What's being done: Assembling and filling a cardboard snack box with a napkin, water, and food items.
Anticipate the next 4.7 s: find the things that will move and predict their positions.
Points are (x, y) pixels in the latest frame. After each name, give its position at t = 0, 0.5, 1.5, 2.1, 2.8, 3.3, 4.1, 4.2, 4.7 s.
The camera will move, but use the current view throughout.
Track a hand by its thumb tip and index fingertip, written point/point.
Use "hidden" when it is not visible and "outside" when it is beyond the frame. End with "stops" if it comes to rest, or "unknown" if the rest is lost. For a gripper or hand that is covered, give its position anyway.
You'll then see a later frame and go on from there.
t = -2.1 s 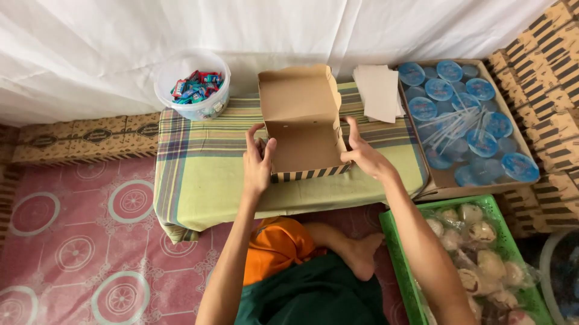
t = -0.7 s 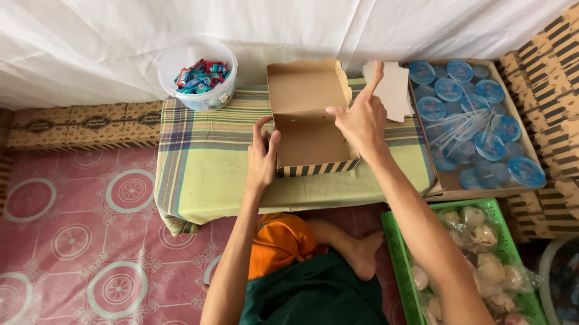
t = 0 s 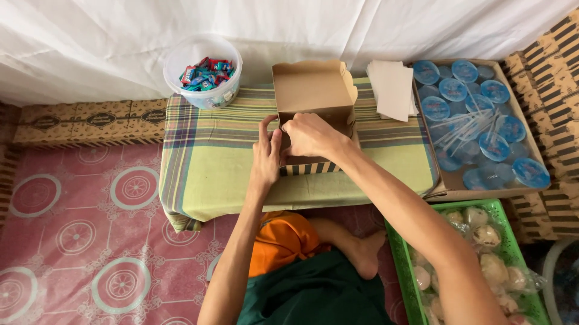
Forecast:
striped cardboard snack box: (315, 117) (318, 123) (329, 122) stops
sealed water cup with blue lid: hidden hidden (486, 155) (482, 168) (476, 150) (414, 152) (404, 139) (406, 139) (401, 137)
left hand: (278, 131)/(279, 115) (280, 131)/(281, 117) (292, 132)/(290, 122) stops
right hand: (281, 153)/(302, 146) (319, 126)/(328, 128) (461, 157)/(485, 142) (464, 168)/(480, 161) (452, 159)/(460, 128) (408, 149)/(394, 137) (376, 158)/(404, 123) (382, 159)/(416, 113) (396, 169)/(390, 125)

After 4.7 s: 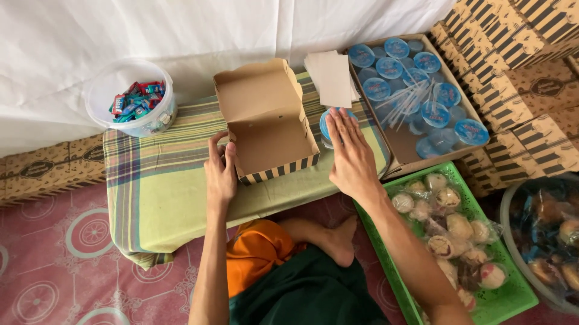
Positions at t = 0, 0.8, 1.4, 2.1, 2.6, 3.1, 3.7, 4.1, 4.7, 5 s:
sealed water cup with blue lid: (335, 127) (343, 121) (248, 143) (358, 115) (345, 118) stops
white paper napkin: (331, 79) (331, 79) (331, 79) (331, 79) (328, 69) (317, 75) (276, 101) (271, 109) (274, 115) (261, 115)
white paper napkin: hidden hidden hidden hidden hidden hidden hidden (266, 128) (269, 110) (268, 119)
left hand: (231, 143)/(230, 133) (229, 144)/(229, 134) (229, 146)/(228, 136) (229, 144)/(228, 135) (228, 144)/(227, 135) (228, 145)/(227, 134) (249, 134)/(260, 127) (253, 129)/(240, 115) (255, 123)/(250, 117) (241, 121)/(228, 106)
right hand: (344, 156)/(327, 116) (329, 122)/(358, 100) (245, 137)/(258, 115) (346, 122)/(368, 101) (320, 105)/(318, 81) (329, 89)/(321, 74) (294, 108)/(300, 85) (276, 123)/(277, 107) (273, 131)/(281, 120) (282, 118)/(283, 112)

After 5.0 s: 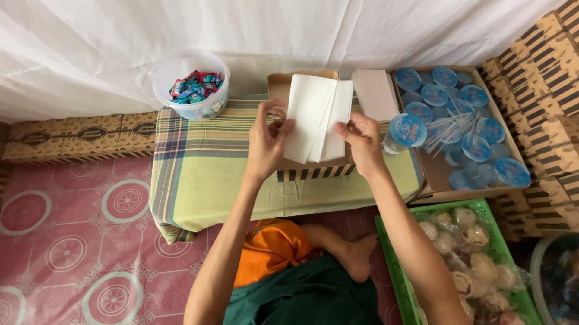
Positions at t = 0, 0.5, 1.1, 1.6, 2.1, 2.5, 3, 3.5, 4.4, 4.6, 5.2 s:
white paper napkin: (308, 118) (303, 114) (304, 111) (312, 97) (312, 105) (328, 121) (308, 121) (320, 125) (305, 141) (305, 141) (301, 144)
white paper napkin: (338, 120) (385, 73) (377, 94) stops
left hand: (293, 120)/(284, 104) (290, 120)/(274, 103) (291, 120)/(279, 101) (310, 126)/(295, 99) (312, 132)/(299, 112) (288, 133)/(280, 102) (299, 117)/(280, 91) (299, 149)/(311, 141) (334, 179)/(321, 156) (332, 176)/(322, 156) (286, 143)/(273, 121)
right hand: (330, 124)/(332, 119) (395, 75)/(401, 58) (383, 85)/(386, 69) (317, 115)/(336, 99) (324, 115)/(341, 104) (326, 109)/(340, 97) (324, 120)/(335, 89) (343, 90)/(332, 95) (319, 123)/(319, 120) (316, 123)/(318, 123) (307, 135)/(313, 132)

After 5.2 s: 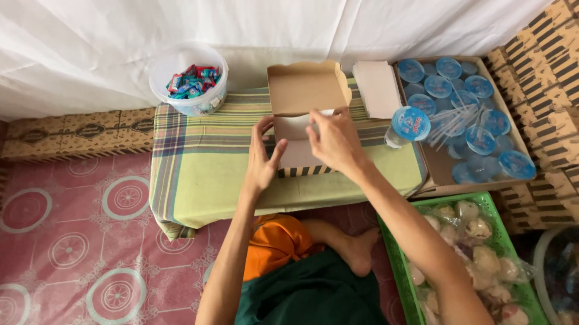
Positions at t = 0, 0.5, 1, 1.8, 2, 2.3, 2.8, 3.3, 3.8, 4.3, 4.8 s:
sealed water cup with blue lid: (406, 126) (406, 126) (406, 126) (406, 126) (406, 126) (406, 126) (406, 126) (409, 126) (351, 121) (298, 137) (286, 141)
white paper napkin: (300, 140) (302, 140) (302, 141) (301, 141) (300, 140) (301, 141) (320, 139) stops
left hand: (285, 139)/(272, 117) (284, 139)/(273, 117) (283, 140)/(273, 117) (284, 141)/(274, 118) (285, 140)/(274, 117) (284, 140)/(274, 117) (283, 143)/(274, 119) (285, 142)/(271, 115) (282, 143)/(271, 117) (269, 138)/(269, 116) (269, 140)/(279, 125)
right hand: (307, 130)/(313, 127) (295, 140)/(307, 141) (298, 140)/(308, 141) (294, 140)/(305, 140) (301, 142)/(300, 136) (302, 151)/(301, 144) (401, 135)/(450, 102) (391, 134)/(427, 110) (347, 112)/(355, 97) (286, 131)/(303, 126) (276, 143)/(295, 123)

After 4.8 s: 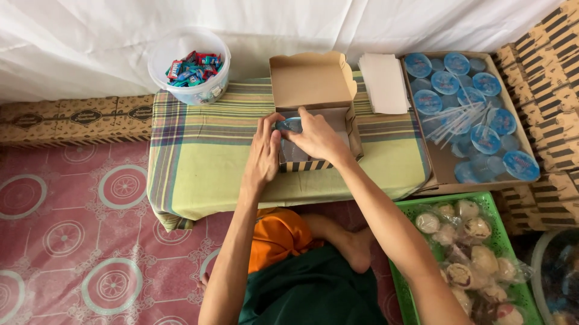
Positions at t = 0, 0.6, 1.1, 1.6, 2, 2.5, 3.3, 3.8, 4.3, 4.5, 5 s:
clear plastic straw: hidden hidden hidden hidden hidden (456, 143) (354, 106) (314, 118) (318, 115) (329, 119) hidden
right hand: (281, 135)/(301, 116) (282, 134)/(294, 114) (296, 125)/(302, 117) (409, 115)/(404, 134) (455, 147)/(468, 143) (445, 151)/(458, 142) (374, 109)/(367, 109) (336, 113)/(330, 112) (338, 103)/(335, 107) (346, 101)/(345, 115) (456, 149)/(440, 158)

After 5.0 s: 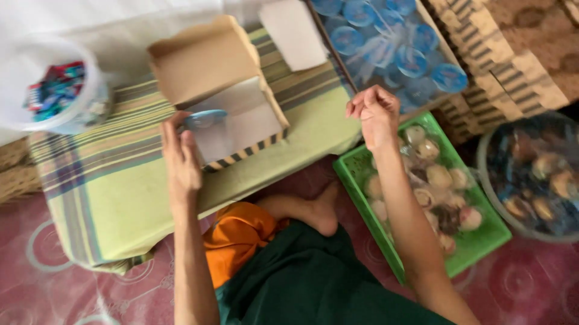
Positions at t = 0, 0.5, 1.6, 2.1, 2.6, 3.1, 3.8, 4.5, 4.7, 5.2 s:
striped cardboard snack box: (219, 94) (225, 90) (224, 87) (227, 86) (226, 86) (218, 90) (202, 94) stops
clear plastic straw: hidden hidden (384, 34) (384, 46) (384, 46) (384, 46) hidden hidden hidden hidden
plastic-wrapped white and green cake: (380, 160) (380, 160) (380, 160) (380, 160) (381, 158) (378, 127) (257, 118) (240, 117) stops
left hand: (183, 137)/(192, 116) (193, 134)/(197, 111) (191, 128)/(194, 114) (194, 128)/(197, 115) (194, 129)/(195, 114) (189, 133)/(180, 111) (264, 135)/(224, 92) (236, 134)/(198, 94) (234, 133)/(200, 95) (234, 135)/(204, 96)
right hand: (369, 88)/(359, 101) (404, 168)/(397, 159) (392, 43)/(397, 34) (410, 144)/(409, 128) (392, 156)/(393, 152) (406, 134)/(405, 133) (273, 111)/(287, 91) (258, 112)/(273, 77) (266, 106)/(270, 83) (267, 89)/(266, 79)

